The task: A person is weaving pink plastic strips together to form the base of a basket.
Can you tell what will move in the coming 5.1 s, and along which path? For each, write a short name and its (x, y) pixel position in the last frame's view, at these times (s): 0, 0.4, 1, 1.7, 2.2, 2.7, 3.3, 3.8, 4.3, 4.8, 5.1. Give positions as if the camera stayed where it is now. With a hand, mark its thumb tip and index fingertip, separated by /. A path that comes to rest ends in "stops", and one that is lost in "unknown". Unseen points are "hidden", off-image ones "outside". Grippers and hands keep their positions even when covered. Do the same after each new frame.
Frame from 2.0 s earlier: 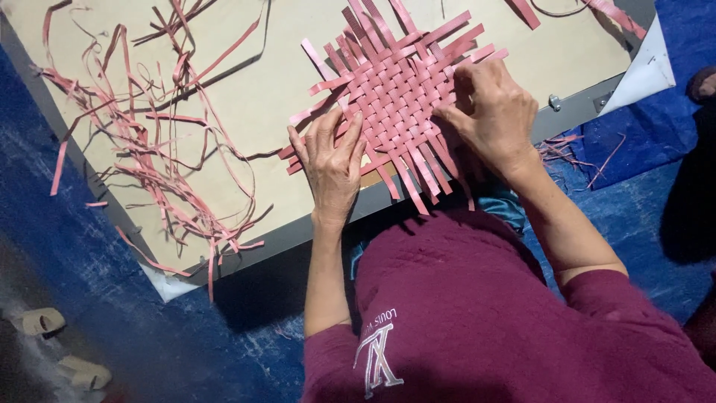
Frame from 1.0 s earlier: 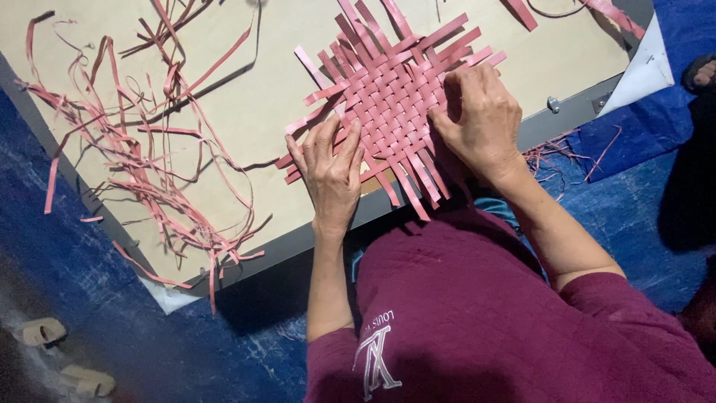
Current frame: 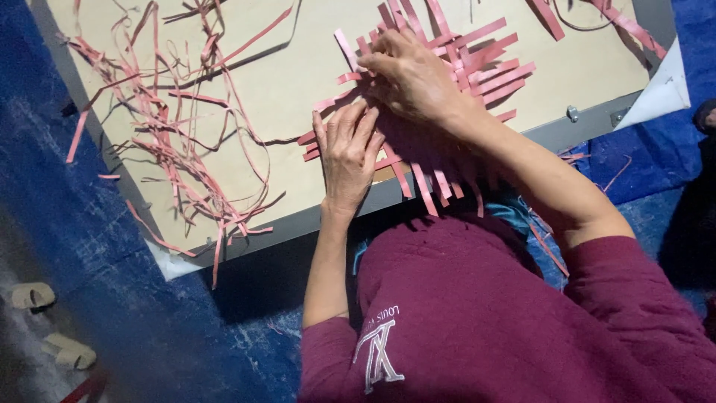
left hand: (379, 133)/(376, 110) (339, 92)/(326, 64) (334, 85)/(352, 70) (347, 74)/(332, 42) (393, 100)/(369, 62) (396, 100)/(372, 67) (396, 101)/(374, 71) (334, 84)/(325, 47) (340, 77)/(344, 80) (359, 89)/(351, 85) (359, 87)/(351, 85)
right hand: (370, 84)/(365, 66) (360, 73)/(367, 65) (363, 61)/(370, 68) (385, 57)/(386, 43) (393, 69)/(410, 43) (393, 73)/(411, 44) (397, 69)/(411, 43) (446, 13)/(441, 3) outside outside outside

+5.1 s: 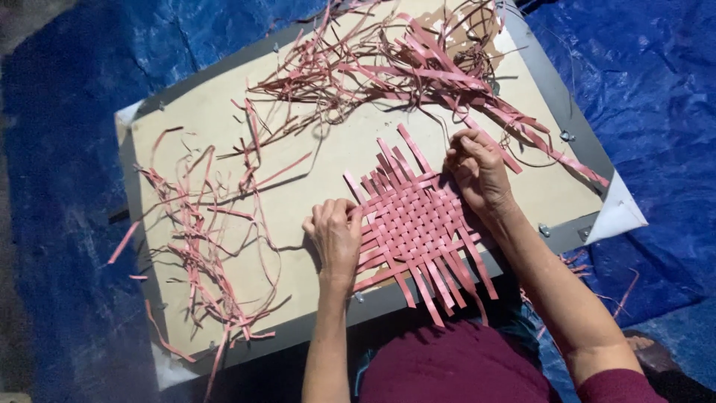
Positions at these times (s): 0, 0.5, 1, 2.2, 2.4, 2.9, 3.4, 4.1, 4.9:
woven pink basket base: (412, 224) (414, 224) (412, 225) (410, 226) (409, 232) (410, 227) (405, 229) (401, 221) (395, 221)
left hand: (362, 213)/(355, 212) (362, 211)/(357, 208) (370, 212)/(358, 207) (361, 218)/(358, 211) (364, 219)/(364, 213) (361, 242)/(366, 209) (364, 242)/(360, 204) (362, 237)/(356, 206) (365, 233)/(352, 213)
right hand: (463, 138)/(459, 136) (461, 136)/(456, 134) (441, 155)/(432, 149) (383, 195)/(363, 194) (384, 196)/(363, 194) (383, 199)/(355, 190) (366, 202)/(350, 197) (379, 189)/(354, 188) (349, 200)/(349, 175)

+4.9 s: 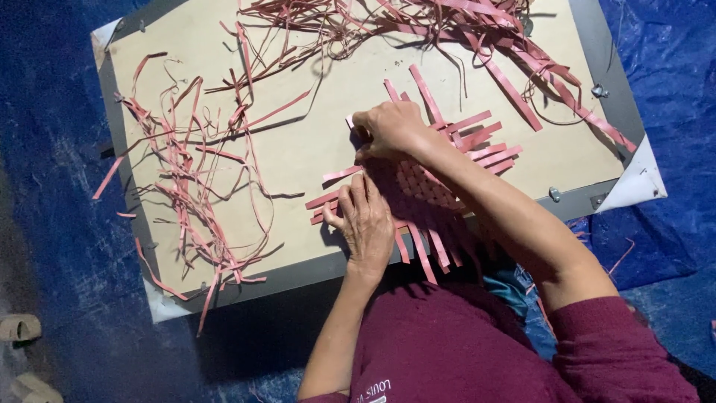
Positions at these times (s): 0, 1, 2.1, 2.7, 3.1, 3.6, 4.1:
woven pink basket base: (411, 186) (414, 192) (387, 226) (384, 242) (388, 240) (392, 238) (396, 236)
left hand: (378, 198)/(366, 175) (380, 203)/(367, 178) (361, 208)/(377, 173) (352, 181)/(346, 155) (370, 165)/(352, 161) (371, 175)/(371, 163) (389, 180)/(377, 154)
right hand: (361, 159)/(363, 131) (385, 142)/(369, 129) (428, 192)/(422, 183) (401, 180)/(394, 173) (417, 184)/(400, 181) (417, 178)/(402, 179) (421, 175)/(399, 173)

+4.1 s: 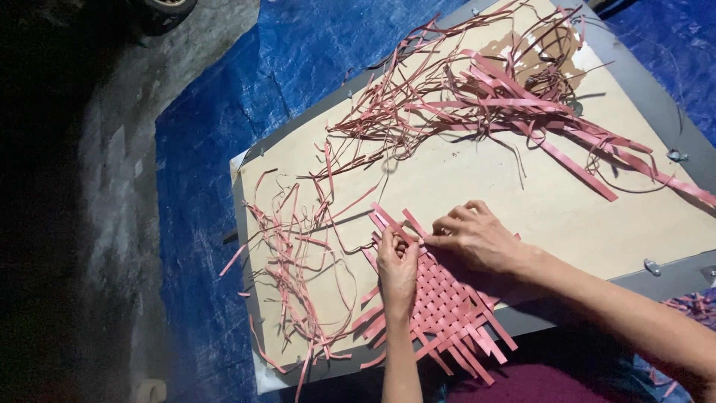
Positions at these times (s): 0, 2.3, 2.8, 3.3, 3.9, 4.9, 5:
woven pink basket base: (434, 298) hidden hidden (386, 265) (411, 269) (408, 304) (408, 307)
flat pink plastic strip: (568, 162) hidden hidden (442, 205) (443, 240) (442, 245) (442, 247)

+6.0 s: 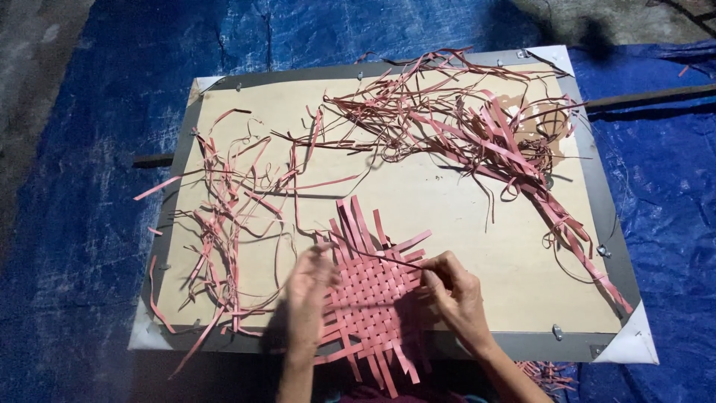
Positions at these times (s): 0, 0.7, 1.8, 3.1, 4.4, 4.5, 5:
woven pink basket base: (367, 300) (376, 301) (398, 292) (402, 291) stops
flat pink plastic strip: (392, 261) (335, 268) (412, 219) (399, 228) (373, 236) (373, 237) (382, 242)
left hand: (328, 263)/(331, 247) (342, 271)/(339, 260) (402, 242)/(400, 224) (404, 231)/(404, 224) (380, 235)/(375, 221) (385, 235)/(379, 220) (401, 242)/(401, 236)
right hand: (428, 274)/(422, 272) (420, 259)/(409, 236) (447, 241)/(442, 240) (427, 238)/(425, 230) (425, 241)/(416, 224) (422, 240)/(415, 233) (423, 242)/(425, 239)

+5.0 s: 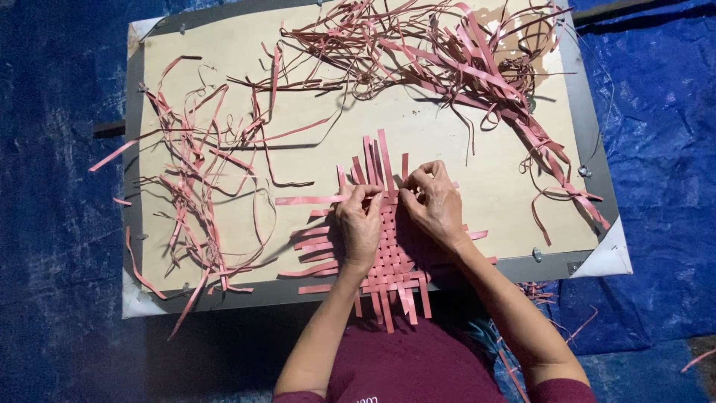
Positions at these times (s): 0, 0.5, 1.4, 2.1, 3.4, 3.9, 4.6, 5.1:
flat pink plastic strip: (360, 198) (371, 200) (378, 195) (380, 199) (367, 194) (372, 196) (377, 205) (378, 207)
left hand: (380, 195)/(380, 190) (387, 199)/(383, 197) (345, 217)/(348, 190) (367, 144)/(352, 132) (387, 221)/(369, 186) (389, 224)/(369, 190) (390, 226)/(373, 199) (392, 226)/(376, 200)
right hand: (404, 193)/(406, 189) (435, 180)/(428, 157) (388, 205)/(377, 184) (382, 195)/(384, 188) (443, 179)/(438, 169) (415, 206)/(407, 187) (396, 221)/(402, 189) (397, 221)/(402, 196)

